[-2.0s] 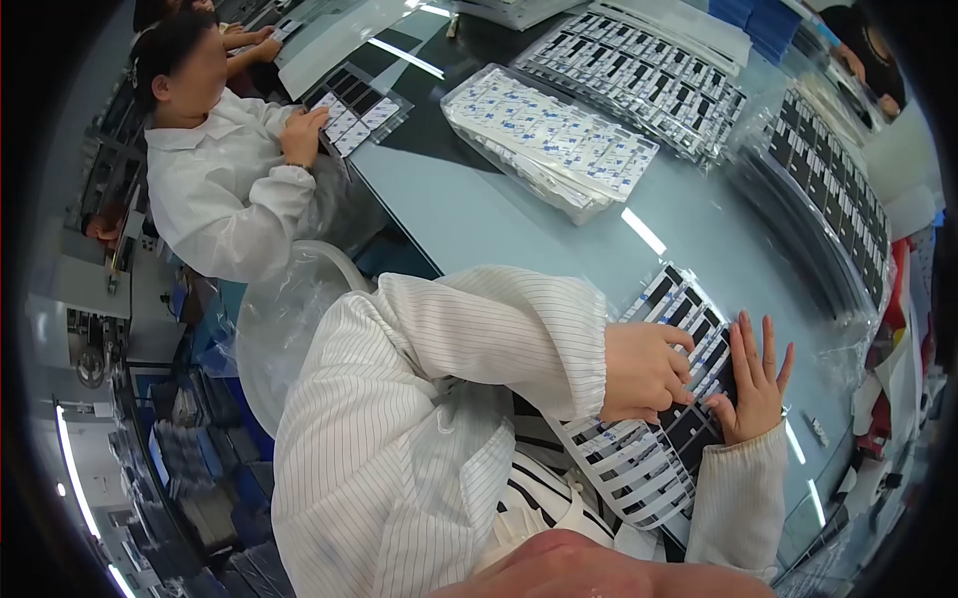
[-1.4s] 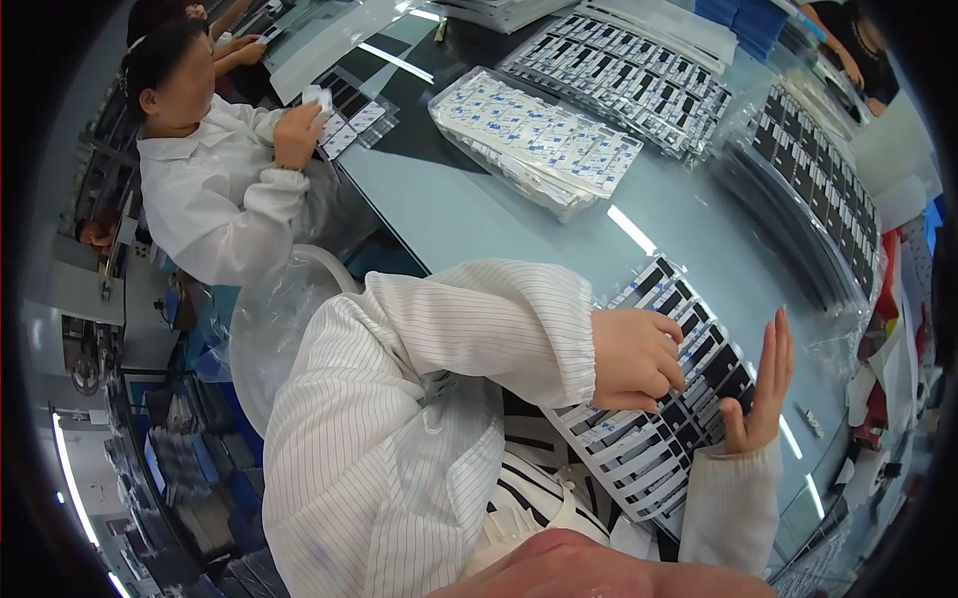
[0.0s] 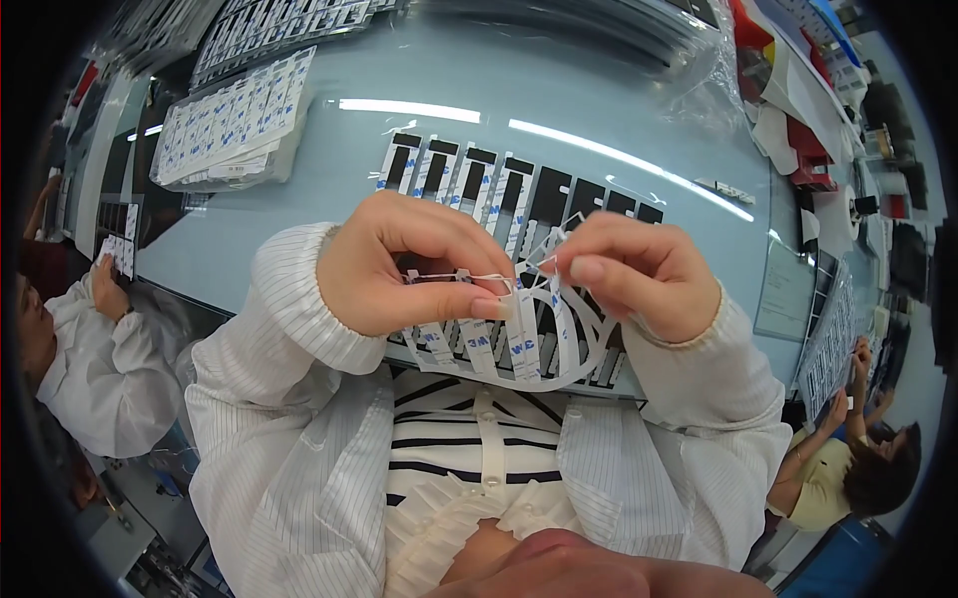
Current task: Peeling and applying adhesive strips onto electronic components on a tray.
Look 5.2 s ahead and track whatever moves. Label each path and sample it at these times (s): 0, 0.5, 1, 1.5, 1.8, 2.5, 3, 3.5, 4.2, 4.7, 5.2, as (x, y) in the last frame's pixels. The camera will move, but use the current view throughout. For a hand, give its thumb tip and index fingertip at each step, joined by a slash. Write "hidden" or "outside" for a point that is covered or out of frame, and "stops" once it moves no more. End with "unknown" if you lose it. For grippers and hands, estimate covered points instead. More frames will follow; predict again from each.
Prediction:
white ladder-shaped backing sheet: (509, 332) (526, 289) (533, 306) (542, 356) (545, 348) (545, 346) (544, 345) (542, 345) stops
white 3M adhesive frame strip: (557, 311) (536, 306) (553, 455) (563, 224) (561, 230) (556, 227) stops
left hand: (486, 313)/(496, 297) (486, 246)/(477, 259) (488, 264)/(444, 263) (490, 342)/(464, 315) (481, 343)/(452, 313) stops
right hand: (584, 265)/(560, 253) (593, 318)/(581, 299) (616, 436)/(599, 443) (597, 196)/(589, 184) (589, 207)/(581, 197) stops

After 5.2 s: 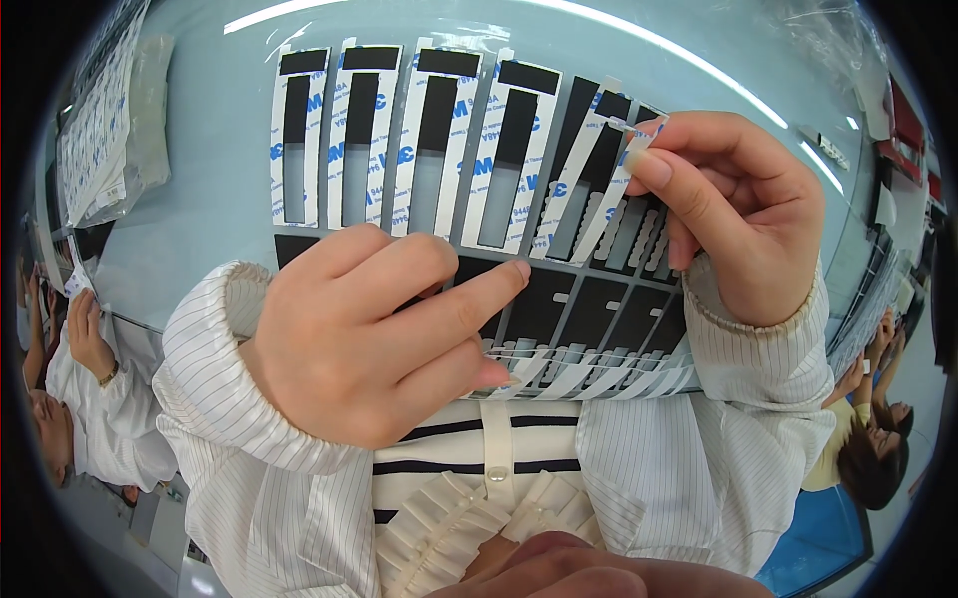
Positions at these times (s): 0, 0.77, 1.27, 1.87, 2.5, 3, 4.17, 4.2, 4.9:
white 3M adhesive frame strip: (590, 184) (588, 184) (586, 184) (586, 180) (579, 178) (576, 178) stops
left hand: (470, 367)/(425, 344) (470, 371)/(419, 349) (471, 372)/(419, 348) (472, 372)/(411, 350) (494, 368)/(408, 360) (500, 354)/(418, 349) (498, 357)/(445, 336) (499, 357)/(447, 337) (478, 355)/(446, 330)

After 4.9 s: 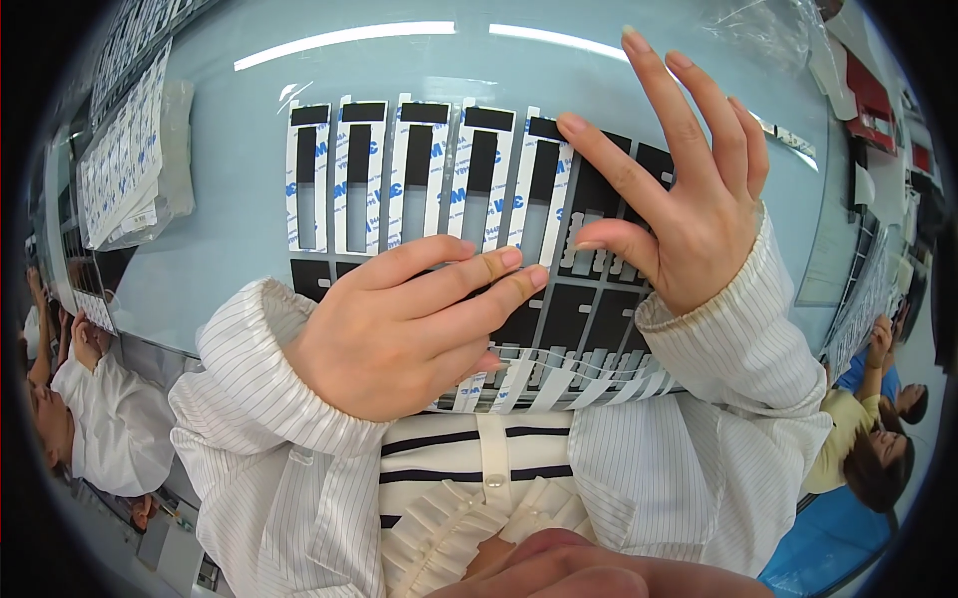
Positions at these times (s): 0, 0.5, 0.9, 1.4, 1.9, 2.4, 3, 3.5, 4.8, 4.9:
white ladder-shaped backing sheet: (548, 381) (554, 393) (567, 367) (550, 416) (549, 391) (567, 343) (601, 380) (599, 373) (609, 367) (611, 366)
white 3M adhesive frame strip: hidden hidden hidden (582, 401) (577, 365) (554, 480) (636, 205) (609, 220) (611, 212) (609, 212)
left hand: (474, 360)/(444, 337) (492, 357)/(453, 348) (515, 341)/(491, 333) (532, 408)/(541, 392) (535, 372)/(526, 361) (495, 268)/(466, 273) (524, 377)/(505, 364) (505, 365)/(471, 358) (543, 357)/(473, 362) (543, 357)/(473, 362)
right hand: (563, 236)/(578, 120) (603, 366)/(587, 263) (626, 345)/(618, 320) (564, 370)/(551, 365) (611, 375)/(615, 356) (606, 472)/(595, 486) (690, 174)/(678, 155) (654, 209)/(649, 185) (655, 199)/(650, 176) (653, 200)/(648, 176)

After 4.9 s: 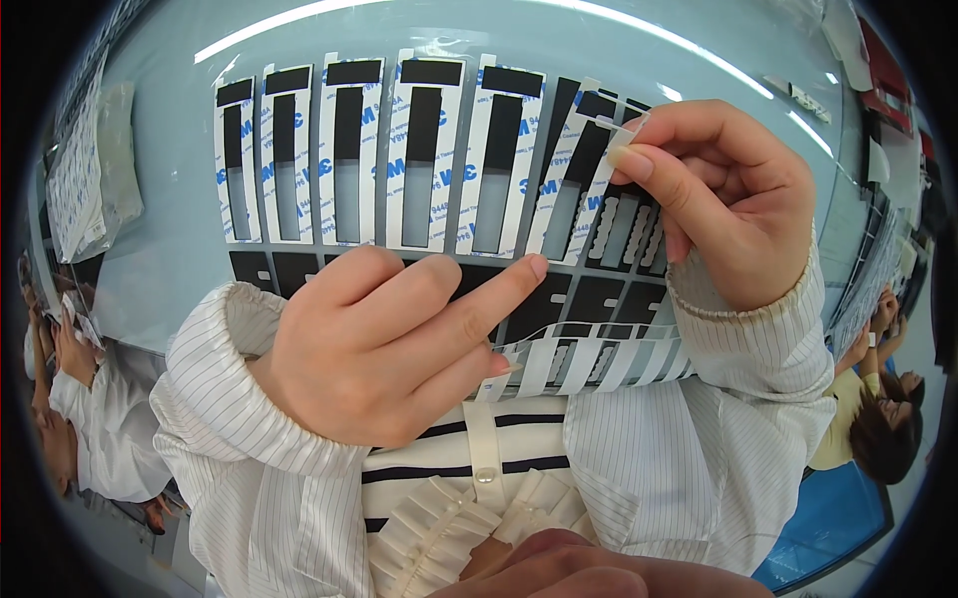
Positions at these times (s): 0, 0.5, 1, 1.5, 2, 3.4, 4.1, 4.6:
white ladder-shaped backing sheet: (576, 363) (561, 364) (579, 360) (600, 355) (585, 348) (512, 322) (477, 287) (522, 325)
white 3M adhesive frame strip: (576, 179) (556, 180) (571, 176) (569, 138) (553, 138) hidden hidden hidden
right hand: (632, 165)/(625, 136) (616, 167)/(610, 138) (645, 162)/(640, 141) (630, 105)/(625, 88) (610, 110)/(620, 80) (432, 157)/(426, 21) (402, 222)/(377, 43) (474, 216)/(470, 16)

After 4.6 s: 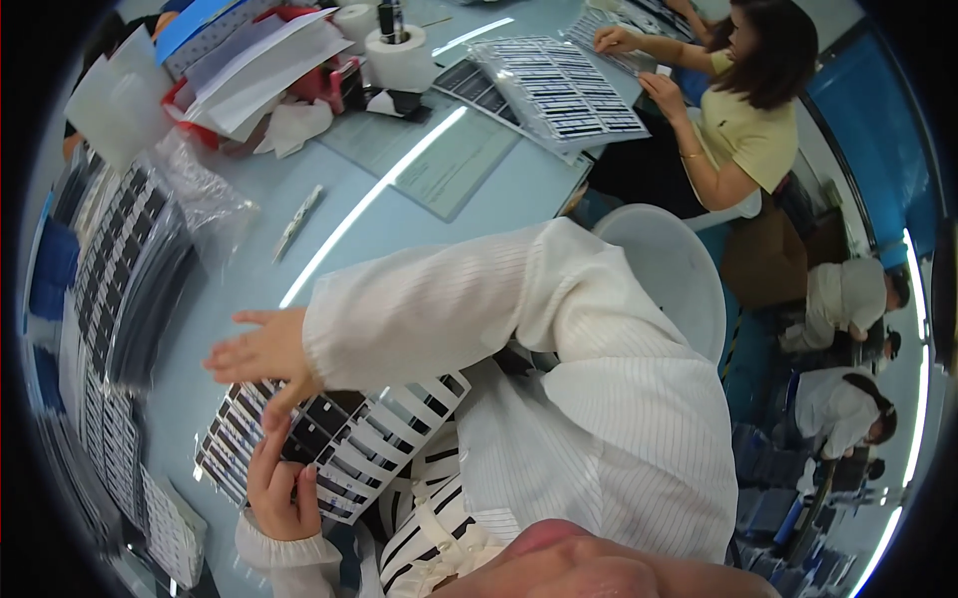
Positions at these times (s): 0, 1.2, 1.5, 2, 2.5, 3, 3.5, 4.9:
white ladder-shaped backing sheet: (382, 446) (355, 453) (334, 451) (318, 400) (388, 444) (372, 444) stops
white 3M adhesive frame strip: hidden (351, 446) (328, 440) (333, 444) (326, 400) (301, 364) (299, 368) hidden
white 3M adhesive frame strip: hidden (308, 474) (307, 471) (337, 467) (354, 476) stops
left hand: (305, 472)/(299, 475) (325, 466)/(312, 452) (318, 463)/(308, 452) (300, 442)/(319, 446) (337, 451)/(324, 459) (344, 466)/(322, 474) (346, 472)/(319, 466) (342, 471)/(318, 482)
right hand: (277, 429)/(219, 378) (328, 443)/(338, 446) (306, 406)/(298, 400) (367, 429)/(331, 434) (331, 376)/(308, 362) (283, 344)/(283, 339) (285, 348)/(283, 341) unknown

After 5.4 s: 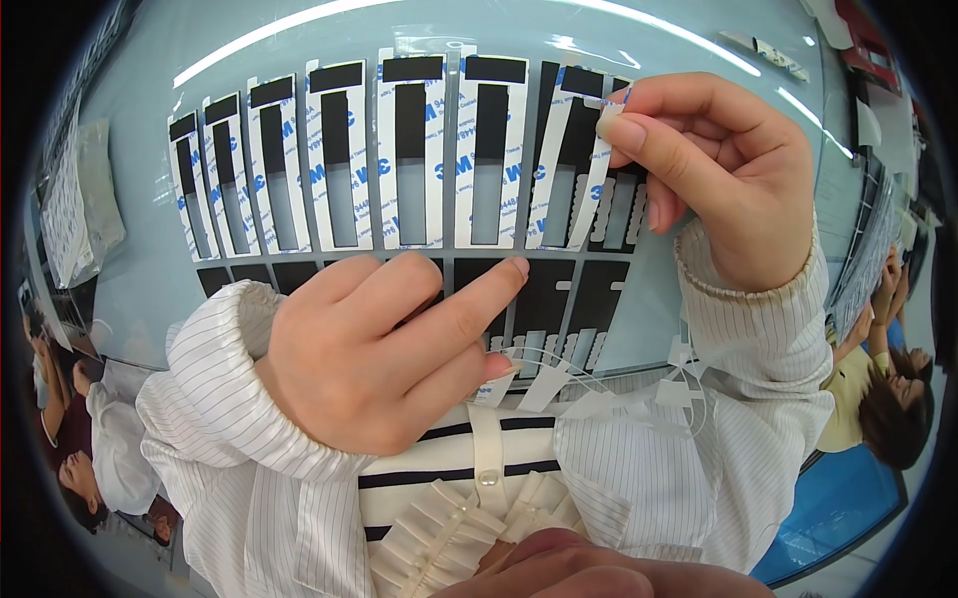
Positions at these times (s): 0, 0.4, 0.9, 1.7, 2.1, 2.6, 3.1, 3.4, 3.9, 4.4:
white ladder-shaped backing sheet: (576, 392) (578, 391) (581, 386) (577, 393) (570, 392) (573, 396) (574, 388) (562, 392) (611, 346) (561, 376)
white 3M adhesive frame strip: (491, 387) (492, 387) (488, 382) (483, 383) (482, 381) (480, 383) (477, 379) (475, 380) (498, 367) (559, 343)
left hand: (471, 347)/(422, 346) (475, 342)/(417, 348) (496, 339)/(419, 341) (485, 338)/(443, 342) (475, 341)/(447, 341) (471, 344)/(445, 341) (460, 337)/(452, 319) (460, 333)/(462, 310) (488, 314)/(458, 306) (520, 382)/(509, 344)

